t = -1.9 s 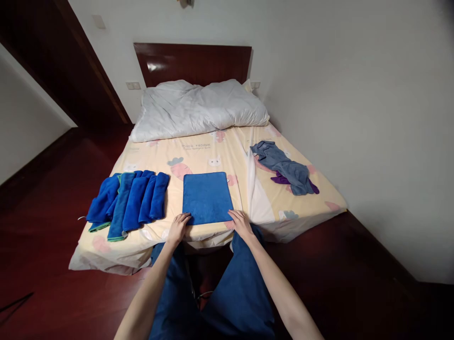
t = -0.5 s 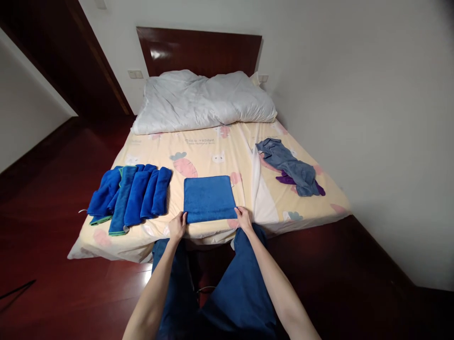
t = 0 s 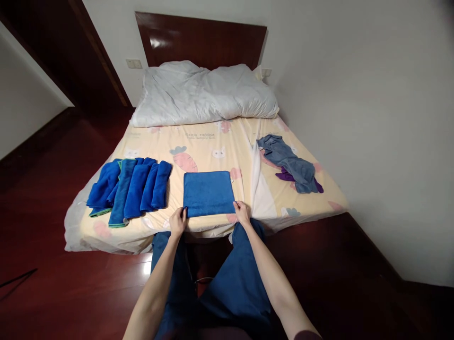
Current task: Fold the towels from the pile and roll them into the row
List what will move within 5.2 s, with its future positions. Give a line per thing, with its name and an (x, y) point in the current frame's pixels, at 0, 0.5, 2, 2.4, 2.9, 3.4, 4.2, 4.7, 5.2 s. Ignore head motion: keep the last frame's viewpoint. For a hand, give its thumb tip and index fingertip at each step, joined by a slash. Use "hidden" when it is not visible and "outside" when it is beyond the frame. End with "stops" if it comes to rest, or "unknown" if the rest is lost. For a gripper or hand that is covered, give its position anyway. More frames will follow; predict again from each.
small blue towel: (209, 194) (209, 195) (210, 195) (210, 193) (208, 201) (209, 205) stops
left hand: (185, 210)/(186, 212) (184, 208)/(185, 212) (192, 221)/(196, 210) (189, 217)/(197, 207) (183, 228)/(194, 217) (182, 228)/(190, 221) (182, 218)/(183, 216) stops
right hand: (234, 202)/(234, 209) (234, 202)/(235, 210) (230, 215)/(227, 204) (230, 215)/(226, 204) (234, 222)/(226, 213) (240, 225)/(230, 218) (237, 215)/(235, 212) stops

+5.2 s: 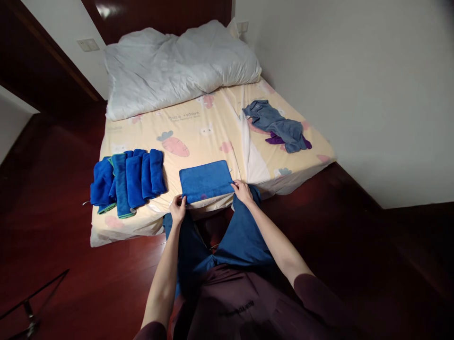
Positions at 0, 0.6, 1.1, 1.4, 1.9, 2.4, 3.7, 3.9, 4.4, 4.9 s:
left hand: (185, 197)/(183, 196) (183, 202)/(183, 194) (191, 204)/(194, 191) (188, 202)/(194, 190) (183, 209)/(192, 197) (182, 198)/(181, 194) (182, 196)/(179, 194) (183, 196)/(180, 194) (182, 199)/(188, 192) (188, 202)/(189, 189)
right hand: (232, 184)/(231, 182) (236, 184)/(234, 176) (231, 192)/(223, 184) (234, 190)/(224, 183) (236, 191)/(225, 186) (231, 183)/(229, 181) (230, 183)/(230, 182) (230, 183)/(230, 182) (231, 187)/(222, 184) (230, 190)/(222, 183)

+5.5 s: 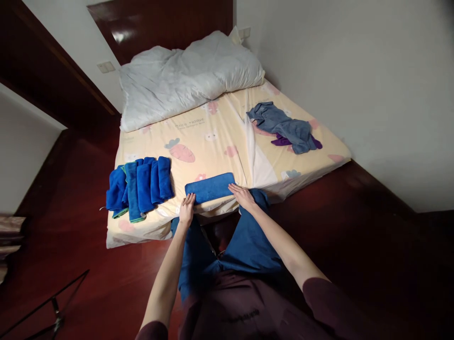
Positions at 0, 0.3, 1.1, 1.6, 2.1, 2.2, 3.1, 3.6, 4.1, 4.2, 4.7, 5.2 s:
small blue towel: (210, 188) (210, 190) (209, 192) (210, 195) (211, 193) (210, 194) (211, 193) (213, 194) (215, 191) (214, 192) (212, 189) (195, 183)
left hand: (190, 206)/(197, 194) (190, 209)/(197, 196) (188, 201)/(187, 198) (187, 200)/(186, 198) (188, 199)/(187, 198) (188, 198)/(187, 197) (196, 205)/(190, 193) (216, 198)/(217, 197) unknown
right hand: (235, 194)/(226, 188) (237, 195)/(227, 191) (234, 190)/(231, 186) (233, 189)/(233, 185) (232, 188)/(234, 184) (232, 188)/(233, 184) (229, 194)/(227, 185) (231, 194)/(227, 186) (231, 196)/(227, 186) (231, 195)/(227, 187) (230, 199)/(228, 189) (203, 198)/(201, 182)

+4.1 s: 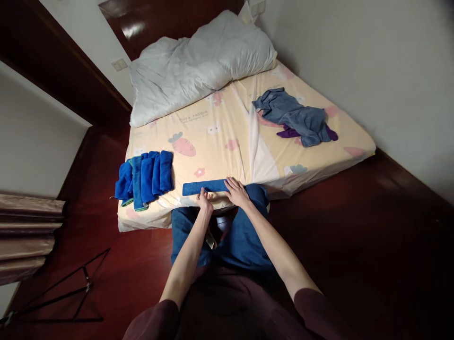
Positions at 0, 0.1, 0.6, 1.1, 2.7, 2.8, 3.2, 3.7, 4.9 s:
small blue towel: (208, 186) (207, 186) (206, 184) (188, 177) (169, 171) (175, 172) (170, 167) (174, 166) (170, 170)
right hand: (226, 191)/(223, 181) (226, 190)/(223, 182) (225, 194)/(223, 185) (195, 192)/(195, 177) unknown

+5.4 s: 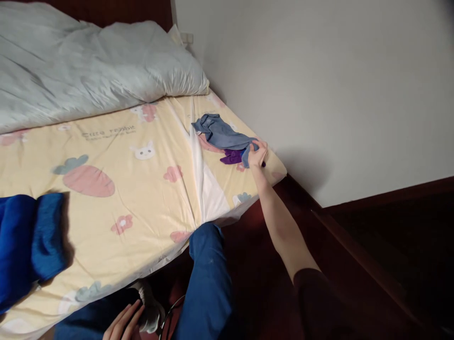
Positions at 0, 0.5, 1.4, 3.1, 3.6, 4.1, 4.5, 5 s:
long gray towel: (227, 137) (213, 246) outside outside outside outside outside outside

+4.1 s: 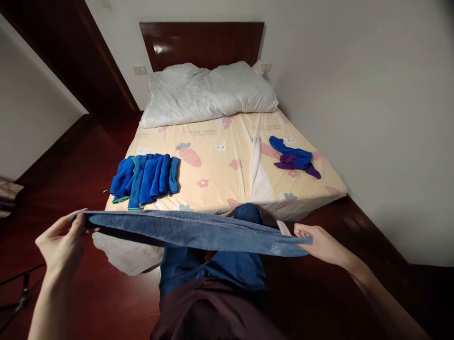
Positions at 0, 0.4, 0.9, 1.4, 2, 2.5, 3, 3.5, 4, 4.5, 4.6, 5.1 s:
long gray towel: (199, 232) (191, 247) (185, 249) (205, 216) (229, 173) (234, 206) (234, 162) (230, 163) (234, 175) stops
left hand: (91, 212)/(86, 209) (88, 236)/(81, 237) (75, 249)/(80, 248) unknown
right hand: (292, 239)/(307, 243) (256, 296)/(267, 300) (265, 297)/(267, 296) unknown

